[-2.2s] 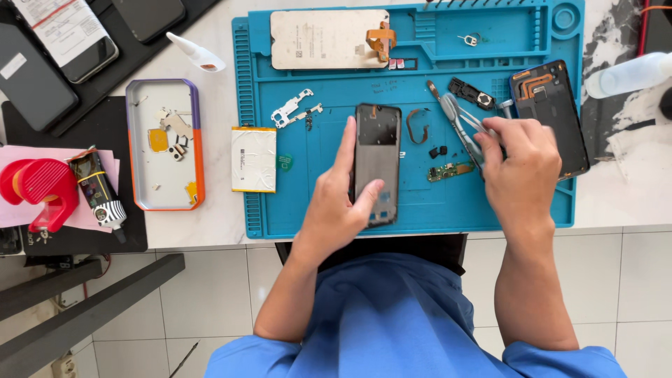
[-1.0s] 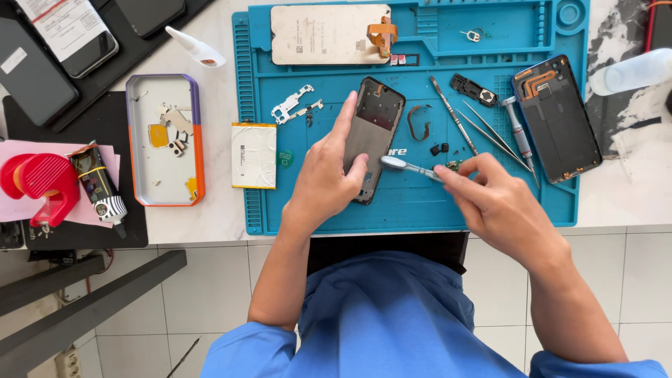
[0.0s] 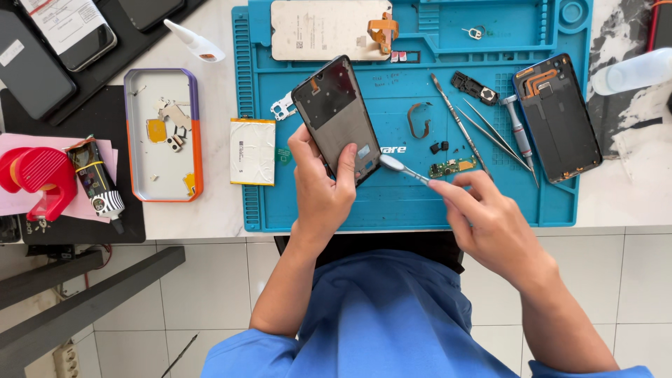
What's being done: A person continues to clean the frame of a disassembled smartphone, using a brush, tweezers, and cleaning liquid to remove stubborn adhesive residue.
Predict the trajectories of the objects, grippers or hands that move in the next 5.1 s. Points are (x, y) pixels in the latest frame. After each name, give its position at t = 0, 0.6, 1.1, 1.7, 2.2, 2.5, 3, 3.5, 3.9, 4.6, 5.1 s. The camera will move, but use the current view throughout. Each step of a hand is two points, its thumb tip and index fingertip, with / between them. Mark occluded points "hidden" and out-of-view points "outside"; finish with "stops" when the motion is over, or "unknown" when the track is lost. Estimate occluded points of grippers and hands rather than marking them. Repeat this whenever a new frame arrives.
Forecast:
black and gray smartphone frame: (337, 122) (338, 124) (332, 127) (330, 127) (330, 128) (330, 131) (334, 127) (355, 119) stops
white and green toothbrush: (433, 184) (429, 196) (423, 207) (409, 219) (422, 209) (428, 211) (449, 194) (432, 192) (432, 189) (432, 199) (432, 196)
left hand: (352, 147)/(322, 122) (355, 151)/(321, 130) (344, 144)/(314, 131) (342, 145)/(313, 137) (347, 147)/(314, 142) (348, 148)/(313, 144) (347, 140)/(320, 129) (357, 136)/(342, 96) stops
right hand: (450, 199)/(434, 190) (444, 214)/(425, 194) (437, 216)/(424, 209) (423, 231)/(409, 218) (435, 223)/(424, 205) (445, 231)/(432, 213) (460, 208)/(453, 191) (449, 201)/(436, 194) (451, 200)/(433, 193) (443, 209)/(428, 202) (445, 205)/(427, 198)

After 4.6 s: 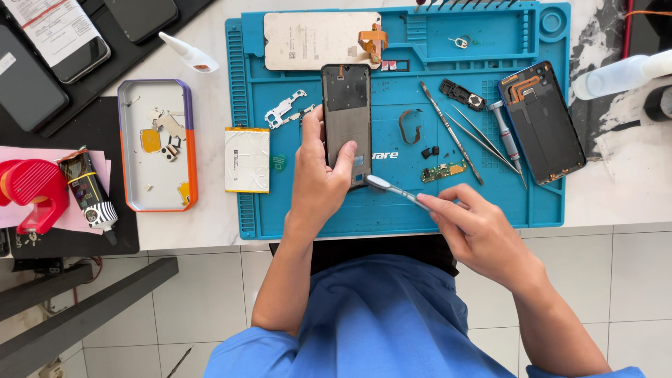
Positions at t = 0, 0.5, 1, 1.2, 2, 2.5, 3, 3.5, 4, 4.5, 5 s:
black and gray smartphone frame: (346, 127) (346, 126) (346, 128) (347, 127) (344, 128) (343, 129) (337, 123) (338, 125) (346, 130) (368, 148) (369, 141)
white and green toothbrush: (424, 203) (424, 200) (422, 198) (422, 198) (426, 197) (423, 204) (442, 195) (452, 188) stops
translucent squeeze bottle with needle tip: (615, 76) (615, 76) (615, 76) (615, 76) (615, 76) (615, 76) (615, 76) (615, 76) (527, 127) (516, 134) (519, 129)
left hand: (349, 145)/(334, 104) (349, 144)/(334, 105) (349, 145)/(334, 106) (350, 145)/(335, 106) (347, 144)/(331, 107) (348, 146)/(330, 109) (342, 137)/(321, 106) (353, 145)/(322, 118) (362, 153)/(327, 121) (388, 184)/(347, 141) (389, 176)/(348, 133)
right hand: (435, 212)/(420, 205) (437, 209)/(420, 201) (437, 207)/(418, 197) (440, 208)/(419, 198) (440, 209)/(423, 195) (437, 217)/(418, 200) (450, 200)/(444, 192) (585, 105)/outside (506, 127)/(528, 111) (505, 136)/(498, 144) (513, 125)/(496, 144)

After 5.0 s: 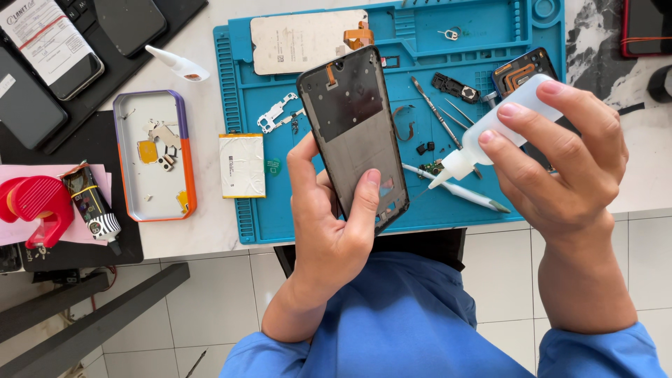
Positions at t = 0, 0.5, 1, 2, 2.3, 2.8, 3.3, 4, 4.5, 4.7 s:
black and gray smartphone frame: (353, 142) (330, 134) (330, 117) (343, 126) (341, 124) (343, 124) (345, 122) (341, 123) stops
white and green toothbrush: (446, 185) (446, 185) (446, 185) (440, 184) (431, 191) (427, 193) (427, 197) (429, 194) (430, 183) (429, 191)
translucent squeeze bottle with needle tip: (505, 122) (556, 96) (638, 78) (629, 78) stops
left hand: (375, 176)/(332, 135) (345, 155)/(313, 127) (344, 138)/(315, 110) (354, 145)/(330, 115) (350, 143)/(330, 108) (351, 142)/(330, 106) (352, 141)/(331, 101) (349, 142)/(324, 103) stops
right hand: (500, 117)/(484, 138) (531, 103)/(571, 74) (617, 78)/(632, 77) (453, 197)/(447, 177) (452, 202)/(433, 185) (450, 201)/(429, 190) (449, 200)/(429, 196) (447, 197)/(428, 191) (452, 190)/(431, 182) (448, 196)/(427, 190)

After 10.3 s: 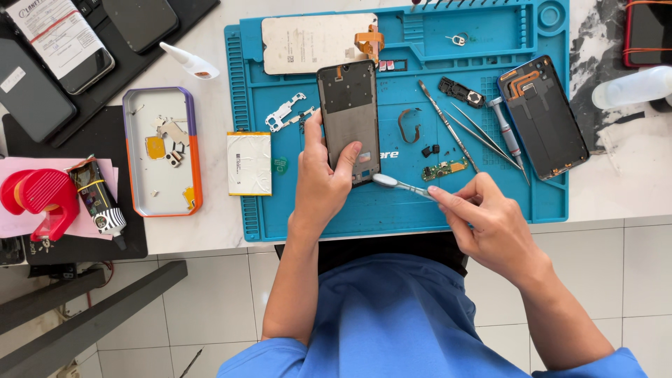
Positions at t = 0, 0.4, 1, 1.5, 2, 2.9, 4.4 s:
black and gray smartphone frame: (349, 124) (349, 124) (349, 125) (350, 124) (373, 171) (388, 190) (373, 144)
white and green toothbrush: (433, 195) (431, 194) (433, 174) (429, 188) (434, 174) (435, 204) (426, 181)
left hand: (360, 141)/(338, 104) (359, 140)/(337, 104) (357, 141)/(336, 106) (358, 140)/(339, 104) (342, 162)/(368, 137) (323, 182)/(381, 154) (342, 142)/(346, 117)
right hand: (448, 203)/(431, 193) (448, 202)/(430, 192) (445, 178)/(428, 169) (438, 193)/(426, 187) (446, 182)/(431, 169) (450, 217)/(434, 200) (446, 192)/(427, 178)

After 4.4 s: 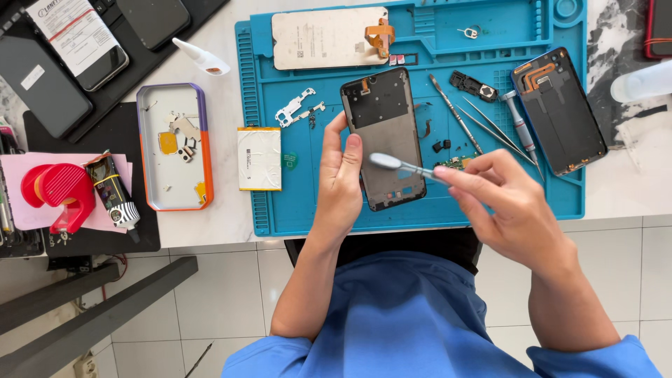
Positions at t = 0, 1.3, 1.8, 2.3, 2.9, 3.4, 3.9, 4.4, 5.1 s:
black and gray smartphone frame: (384, 139) (327, 157) (336, 150) (336, 151) (332, 150) (332, 150) (328, 146) (388, 194) (368, 190)
white and green toothbrush: (439, 176) (428, 178) (412, 189) (414, 191) (427, 166) (417, 155) (416, 155) (474, 120) (463, 189)
left hand: (354, 137)/(357, 111) (324, 177)/(309, 168) (337, 172)/(326, 173) (337, 172)/(325, 175) (336, 169)/(324, 171) (332, 169)/(315, 166) (332, 165)/(311, 153) (364, 200)/(356, 183) (329, 186)/(390, 155)
right hand: (459, 188)/(440, 173) (443, 192)/(427, 176) (428, 205)/(410, 189) (429, 207)/(408, 191) (441, 180)/(425, 163) (429, 174)/(414, 153) (429, 175)/(414, 154) (457, 158)/(464, 126) (437, 206)/(433, 191)

